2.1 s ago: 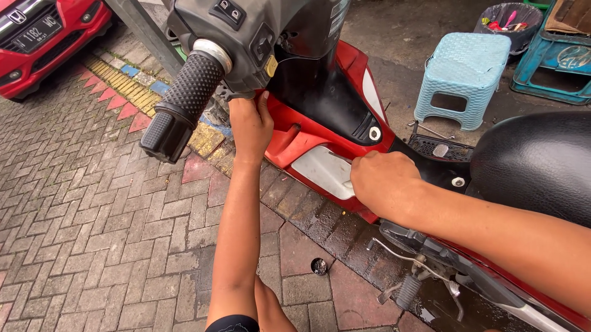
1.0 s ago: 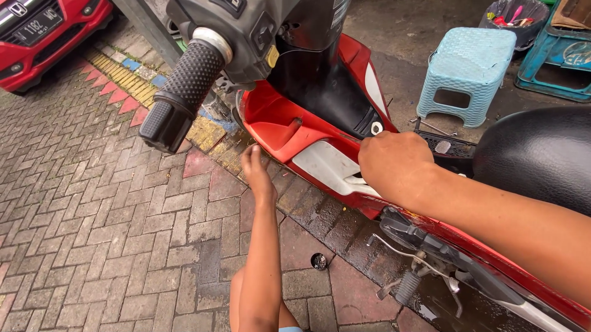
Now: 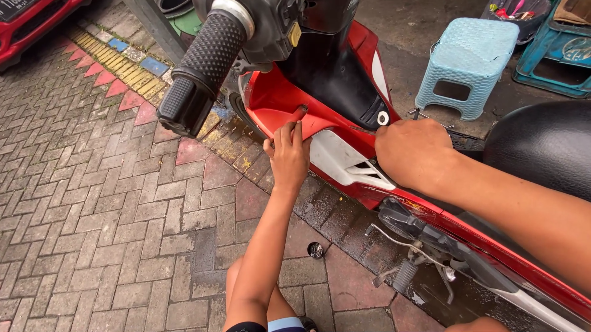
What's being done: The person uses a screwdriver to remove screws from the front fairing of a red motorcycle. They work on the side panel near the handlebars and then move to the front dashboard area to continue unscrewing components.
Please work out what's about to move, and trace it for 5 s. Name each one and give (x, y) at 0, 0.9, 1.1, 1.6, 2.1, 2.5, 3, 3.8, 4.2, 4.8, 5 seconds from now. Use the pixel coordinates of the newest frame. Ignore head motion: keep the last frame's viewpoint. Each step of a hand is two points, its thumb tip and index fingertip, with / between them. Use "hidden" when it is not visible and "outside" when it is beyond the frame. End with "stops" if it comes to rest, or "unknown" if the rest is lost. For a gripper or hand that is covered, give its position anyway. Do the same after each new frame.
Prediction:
yellow-handled screwdriver: hidden (381, 119) (392, 116) (412, 118) (427, 106) (427, 108) (427, 107) (429, 110) (433, 111) (433, 112) (439, 109)
left hand: (312, 138)/(300, 124) (313, 136)/(303, 123) (318, 137)/(308, 123) (374, 141)/(376, 124) (383, 125)/(383, 114) (382, 125)/(381, 114) (382, 125)/(381, 114) (382, 125)/(383, 113) (387, 127)/(383, 113) stops
right hand: (386, 141)/(399, 146) (400, 122)/(415, 136) (411, 113)/(424, 121) (443, 113)/(448, 124) (465, 99)/(456, 111) (464, 100)/(456, 111) (463, 97)/(454, 106) (447, 109)/(448, 117) (444, 116)/(456, 117) (469, 115)/(470, 119) (450, 112)/(458, 113)

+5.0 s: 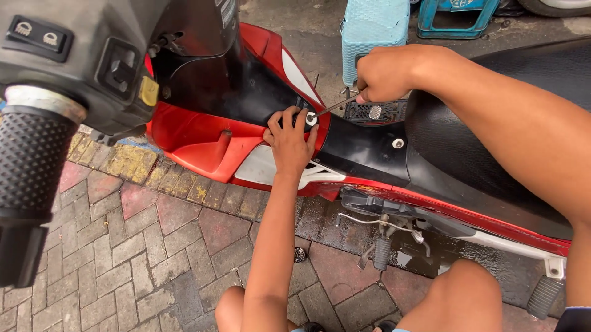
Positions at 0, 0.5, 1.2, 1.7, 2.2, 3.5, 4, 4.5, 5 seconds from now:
yellow-handled screwdriver: (350, 100) (344, 101) (347, 98) (350, 101) (348, 104) (347, 104) (339, 106) (365, 70) (360, 73)
right hand: (360, 100)/(369, 97) (370, 96)/(373, 96) (367, 99)/(364, 83) (363, 99)/(370, 101) (369, 102)/(383, 103) (361, 106)/(378, 101) (375, 95)/(378, 105) (388, 70)/(397, 66) (383, 68)/(392, 67)

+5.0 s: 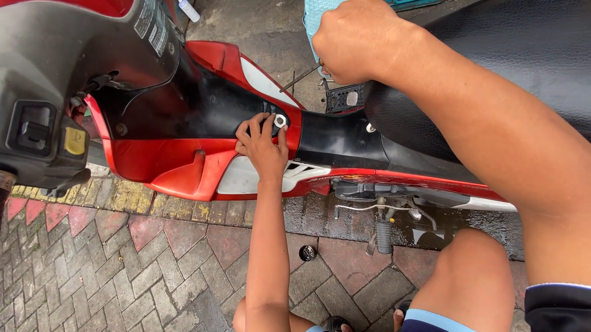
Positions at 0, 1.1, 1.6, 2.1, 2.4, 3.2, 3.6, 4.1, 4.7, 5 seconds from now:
left hand: (281, 127)/(275, 117) (269, 123)/(270, 115) (364, 133)/(365, 118) (371, 130)/(371, 124) (324, 152)/(319, 134) (113, 174)/(122, 186) (113, 175)/(119, 180) (114, 171)/(98, 159) (114, 172)/(113, 168) (133, 153)/(122, 170)
right hand: (333, 60)/(343, 56) (331, 61)/(341, 53) (338, 60)/(348, 53) (333, 67)/(354, 52) (327, 70)/(343, 54) (320, 74)/(338, 59) (322, 74)/(340, 58) (321, 71)/(336, 54) (321, 72)/(340, 58) (323, 72)/(342, 60)

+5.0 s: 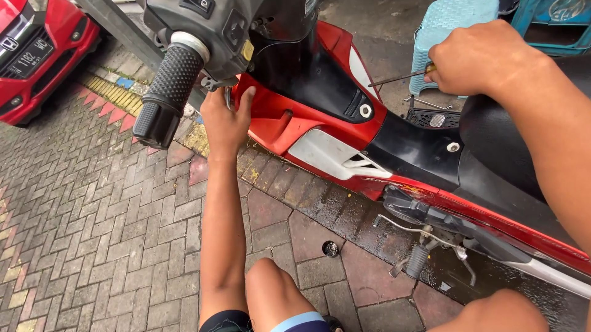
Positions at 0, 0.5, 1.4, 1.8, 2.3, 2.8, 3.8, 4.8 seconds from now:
yellow-handled screwdriver: (416, 75) (413, 79) (413, 77) (425, 83) (426, 87) (431, 86) (409, 96) (418, 93)
left hand: (252, 88)/(237, 99) (253, 79)/(247, 85) (359, 77)/(363, 67) outside outside (313, 4)/outside (261, 79)/(228, 48) (253, 78)/(227, 53)
right hand: (428, 74)/(450, 70) (426, 80)/(446, 74) (449, 74)/(446, 84) (452, 76)/(462, 88) (470, 81)/(458, 97) (477, 78)/(463, 94) (434, 92)/(442, 99) (463, 83)/(451, 99)

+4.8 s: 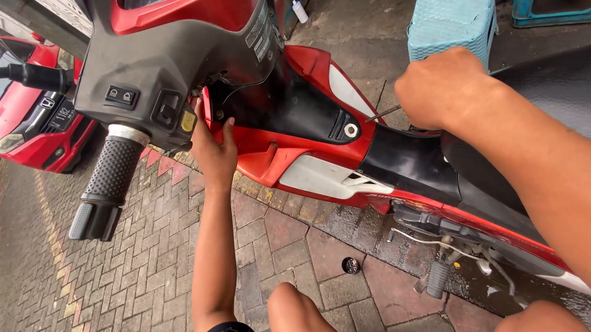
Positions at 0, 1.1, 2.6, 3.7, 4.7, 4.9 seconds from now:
yellow-handled screwdriver: (392, 110) (313, 119) (320, 117) (281, 138) (267, 134) (273, 130)
left hand: (228, 119)/(198, 102) (200, 144)/(188, 138) (215, 142)/(211, 144) (233, 128)/(232, 123) (232, 127)/(226, 120) (232, 127)/(225, 120)
right hand: (436, 94)/(430, 110) (330, 131)/(336, 115) (338, 129)/(346, 111) (297, 151)/(292, 137) (279, 146)/(282, 132) (287, 141)/(284, 124)

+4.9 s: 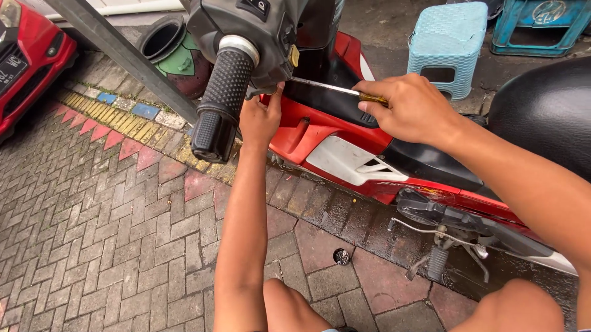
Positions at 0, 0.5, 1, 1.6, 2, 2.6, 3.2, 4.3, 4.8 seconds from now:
yellow-handled screwdriver: (348, 91) (337, 98) (338, 95) (338, 97) (336, 95) (343, 87) (345, 90) (345, 100) (351, 93)
left hand: (273, 94)/(267, 85) (275, 90)/(266, 80) (277, 89)/(265, 79) (276, 89)/(264, 79) (273, 88)/(262, 78) (274, 81)/(265, 71) (276, 83)/(269, 84) (274, 78)/(264, 66) (274, 80)/(260, 63)
right hand: (365, 104)/(359, 88) (358, 113)/(348, 96) (354, 109)/(347, 104) (358, 110)/(347, 97) (368, 107)/(347, 88) (373, 91)/(374, 89) (385, 89)/(378, 97) (363, 110)/(361, 97) (371, 103)/(377, 94)

